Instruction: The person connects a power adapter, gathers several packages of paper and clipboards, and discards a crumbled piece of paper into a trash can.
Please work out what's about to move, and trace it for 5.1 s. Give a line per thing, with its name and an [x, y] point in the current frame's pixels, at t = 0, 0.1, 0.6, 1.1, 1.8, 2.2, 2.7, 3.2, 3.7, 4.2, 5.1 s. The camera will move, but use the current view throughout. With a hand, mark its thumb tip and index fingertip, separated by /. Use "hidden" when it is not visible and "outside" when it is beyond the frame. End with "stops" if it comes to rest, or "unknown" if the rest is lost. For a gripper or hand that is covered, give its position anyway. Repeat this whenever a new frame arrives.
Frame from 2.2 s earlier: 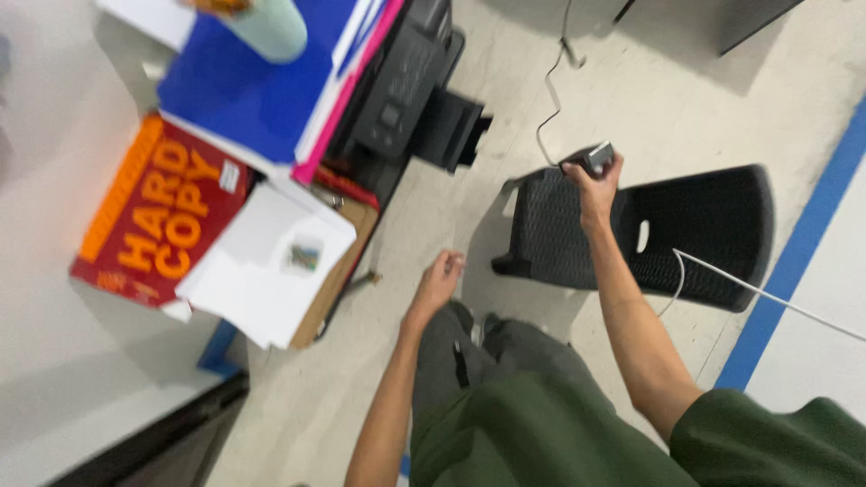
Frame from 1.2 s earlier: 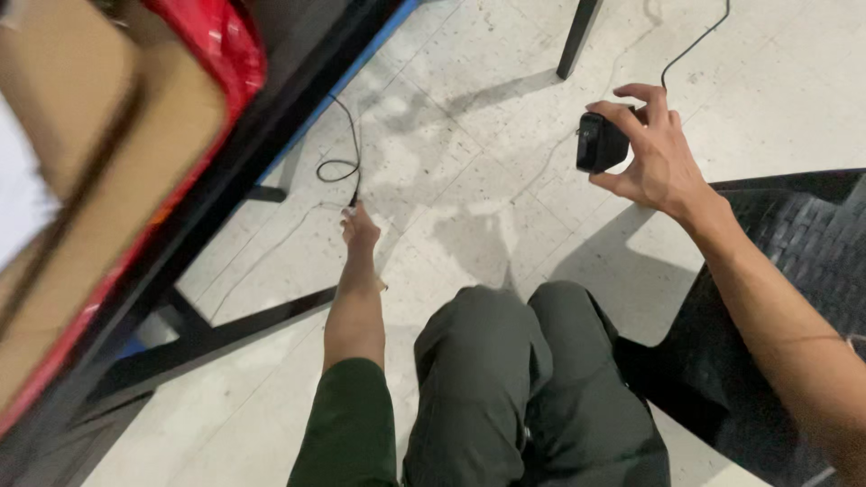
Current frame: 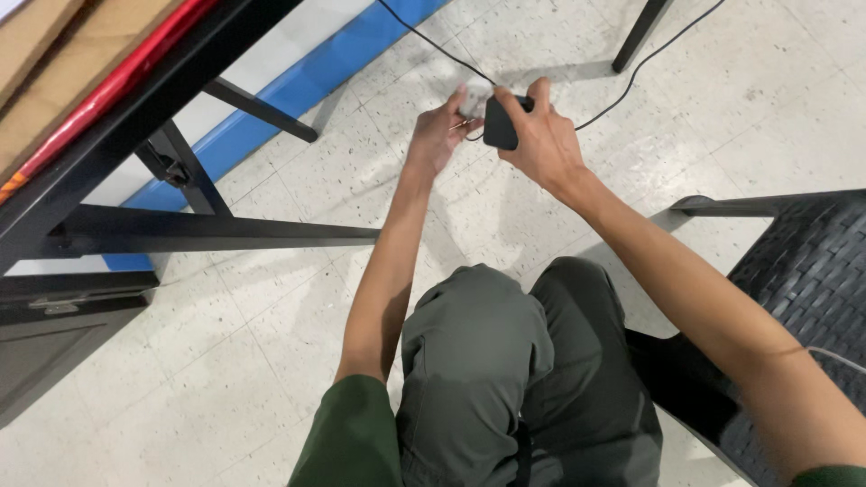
black power adapter: [505, 122] [508, 117] [512, 116] [504, 117] [506, 116] [503, 119] [502, 110] [502, 93] [495, 84] [505, 102] [504, 104]
white extension socket: [472, 101] [481, 97] [486, 88] [481, 88] [483, 93] [486, 94] [488, 89] [487, 76] [483, 65] [495, 87] [487, 96]
black power cord with plug: [444, 51] [441, 49] [412, 64] [414, 66] [431, 72] [423, 72] [429, 64] [456, 55] [434, 28] [437, 116] [437, 116]
left hand: [460, 87]/[474, 98] [467, 97]/[474, 104] [469, 101]/[468, 100] [468, 106]/[469, 106] [467, 109]/[466, 114] [469, 108]/[471, 113] [478, 106]/[479, 87] [508, 81]/[480, 69] [511, 84]/[479, 61] [516, 104]/[481, 80] [493, 133]/[495, 82]
right hand: [507, 153]/[499, 88] [509, 146]/[507, 79] [506, 146]/[519, 75] [499, 149]/[514, 82] [504, 147]/[517, 80] [502, 147]/[514, 84] [495, 137]/[510, 73] [512, 117]/[513, 59] [575, 132]/[573, 107] [611, 147]/[609, 136] [604, 154]/[605, 139]

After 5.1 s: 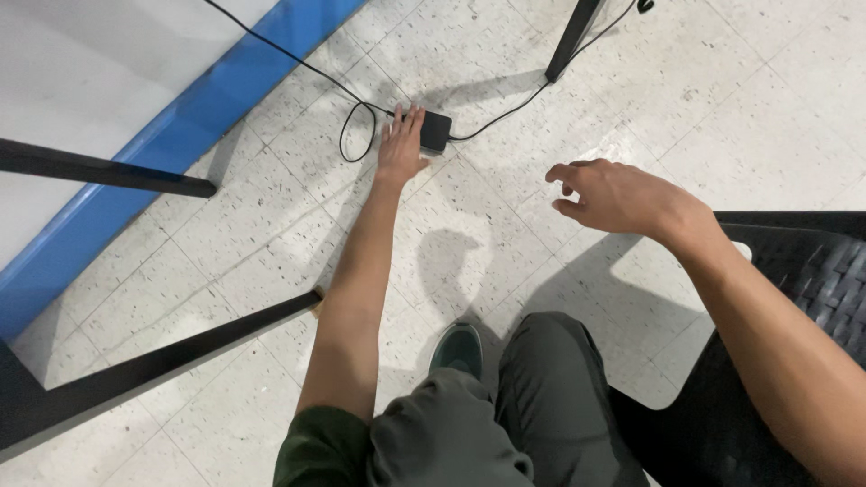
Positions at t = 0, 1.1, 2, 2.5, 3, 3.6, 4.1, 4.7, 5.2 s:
black power adapter: [434, 131] [413, 138] stops
white extension socket: [414, 124] [394, 143] [395, 151] stops
black power cord with plug: [361, 103] [361, 103] [361, 103] [361, 103] [361, 103] [343, 158] [351, 161] [294, 251] [357, 196]
left hand: [427, 165]/[420, 108] [426, 161]/[386, 132] [423, 175]/[381, 132] [404, 168]/[384, 134] [410, 172]/[380, 139] [390, 180]/[367, 156] [352, 152]/[349, 156] [290, 236]/[288, 252] [391, 184]/[371, 155]
right hand: [558, 203]/[556, 180] [567, 196]/[562, 173] [570, 198]/[568, 172] [570, 200]/[566, 175] [573, 199]/[571, 176] [575, 202]/[574, 178] [573, 207]/[569, 182] [577, 199]/[573, 173] [560, 185]/[549, 156]

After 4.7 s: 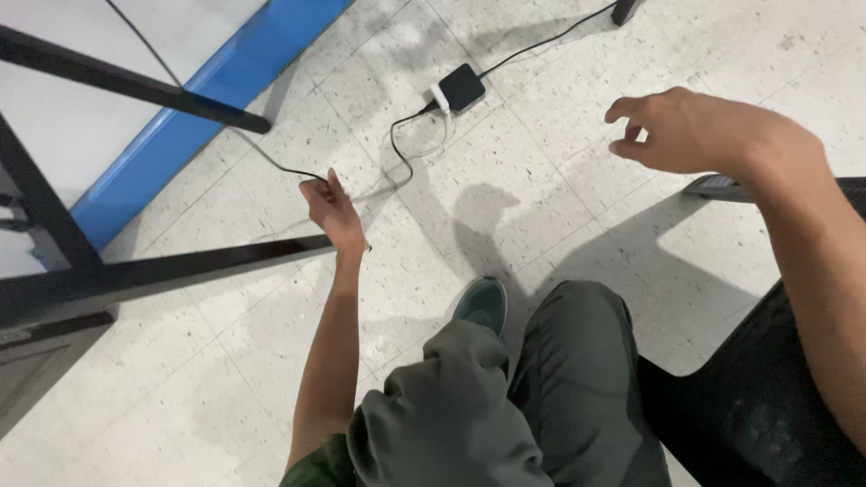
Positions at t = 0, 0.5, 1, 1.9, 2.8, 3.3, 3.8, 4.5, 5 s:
white extension socket: [440, 99] [440, 99] [451, 81] [447, 106] [449, 110] [449, 110] hidden hidden hidden
black power cord with plug: [329, 181] [395, 136] [395, 136] [395, 136] [395, 136] [395, 136] [395, 136] hidden hidden
left hand: [330, 171]/[327, 187] [434, 130]/[416, 98] [473, 108]/[451, 78] [473, 127]/[442, 92] [513, 169]/[501, 109] unknown
right hand: [623, 145]/[625, 118] [603, 123]/[597, 92] [614, 118]/[609, 95] [621, 124]/[621, 101] [681, 40]/[670, 9] unknown

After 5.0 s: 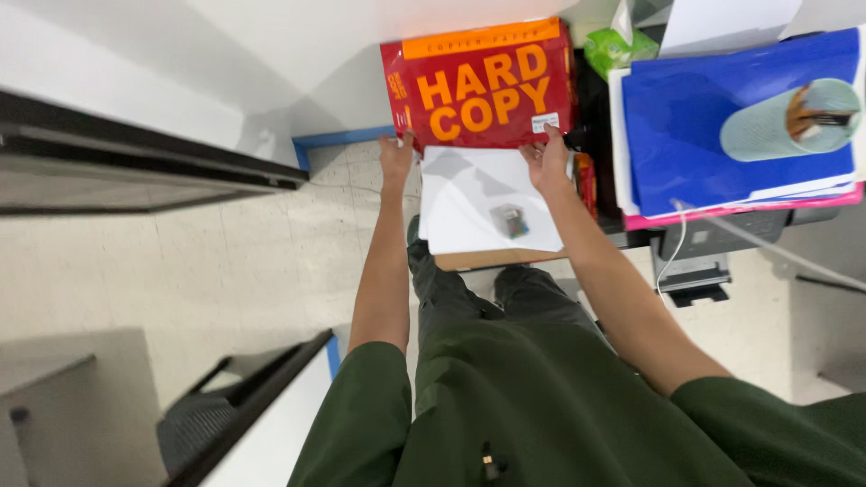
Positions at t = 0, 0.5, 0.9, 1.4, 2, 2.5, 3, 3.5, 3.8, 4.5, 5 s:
red Hard Copy paper package: [478, 88] [480, 79] [487, 74] [497, 97] [495, 194] [496, 184] stops
blue Winter A4 paper ream: hidden outside outside outside outside [448, 16] [481, 21] [471, 56] [471, 58] [473, 73] [473, 73]
black and cream whiteboard eraser: hidden hidden hidden hidden hidden [566, 13] [585, 29] [549, 39] [494, 48] outside outside
left hand: [410, 126]/[384, 129] [421, 111]/[418, 117] [440, 114]/[437, 118] [381, 103]/[411, 115] [414, 106]/[389, 103] [437, 103]/[420, 94] [436, 100]/[422, 95] [438, 100]/[422, 99] [428, 84]/[403, 75] outside outside
right hand: [550, 117]/[547, 128] [522, 137]/[534, 139] [496, 122]/[493, 122] [503, 147]/[512, 136] [480, 228]/[488, 220] [491, 195]/[476, 186] [600, 30]/[594, 29] [547, 67]/[545, 70] [496, 87]/[511, 76] outside outside

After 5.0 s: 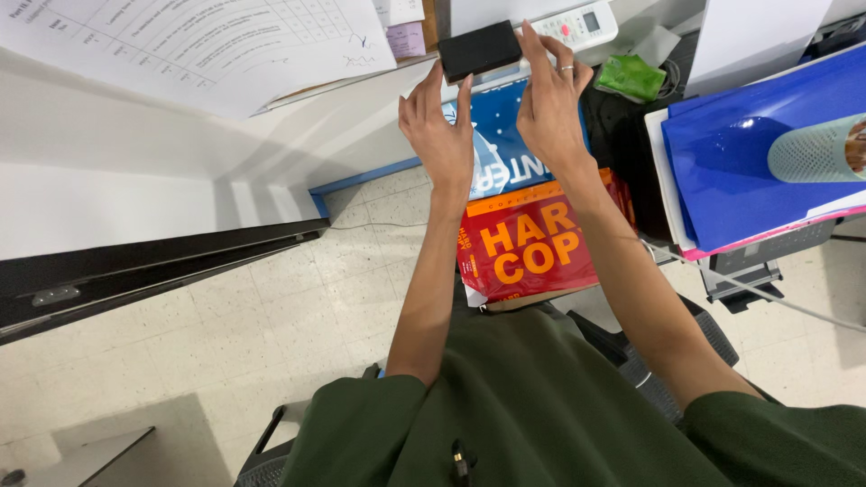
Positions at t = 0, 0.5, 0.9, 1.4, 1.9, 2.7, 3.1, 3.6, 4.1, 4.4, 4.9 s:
red Hard Copy paper package: [541, 238] [541, 238] [541, 238] [541, 238] [541, 238] [542, 233] [544, 245] [551, 256] [602, 281] [617, 250] [580, 273]
left hand: [471, 87]/[442, 65] [477, 118]/[419, 93] [455, 176]/[414, 161] [450, 162]/[445, 165] [445, 141]/[432, 153] [427, 180]/[435, 207] [473, 255]/[462, 255] [494, 263]/[495, 256] [448, 274]/[501, 260] [513, 259]/[500, 227] [537, 295]/[505, 242]
right hand: [537, 85]/[529, 25] [582, 102]/[603, 58] [575, 203]/[573, 197] [527, 184]/[525, 183] [520, 178]/[517, 180] [509, 227]/[515, 191] [512, 226]/[515, 200] [522, 234]/[518, 204] [648, 280]/[645, 262] [631, 245]/[635, 243] [592, 278]/[608, 246]

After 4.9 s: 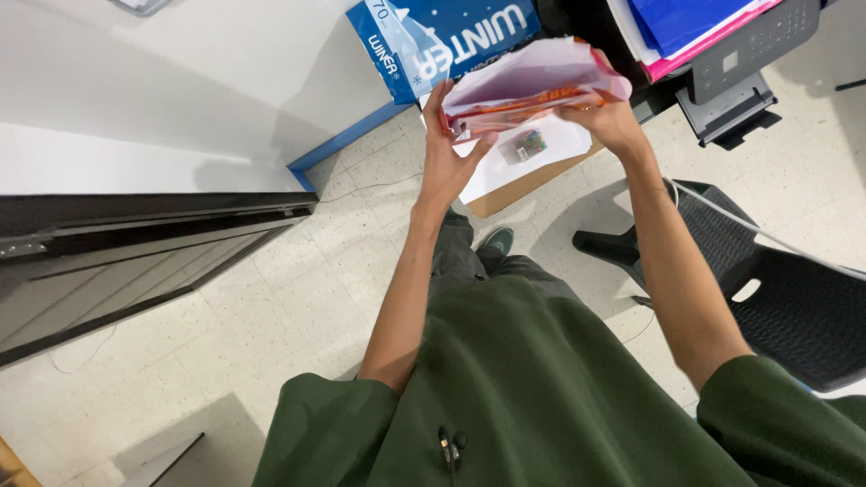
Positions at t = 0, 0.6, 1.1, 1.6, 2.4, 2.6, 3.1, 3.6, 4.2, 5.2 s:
red Hard Copy paper package: [530, 92] [526, 82] [510, 91] [597, 66] [623, 136] [669, 219] [701, 284] [700, 257] stops
stack of clipboards with white sheets: [521, 160] [521, 160] [521, 160] [521, 160] [521, 160] [521, 160] [521, 160] [521, 160] [510, 124] [507, 123]
left hand: [492, 133]/[446, 84] [492, 109]/[448, 64] [465, 105]/[457, 84] [486, 55]/[431, 33] [566, 115]/[552, 90] [572, 187]/[568, 185] [559, 182]/[553, 167] [528, 163]/[516, 124] [492, 158]/[475, 133] [485, 164]/[460, 132]
right hand: [554, 113]/[562, 70] [580, 84]/[571, 76] [554, 86]/[533, 41] [675, 95]/[681, 83] [693, 199]/[707, 189] [736, 281]/[749, 263] [723, 308]/[742, 307] [672, 276]/[673, 272] [566, 132]/[596, 130] [600, 125]/[630, 122]

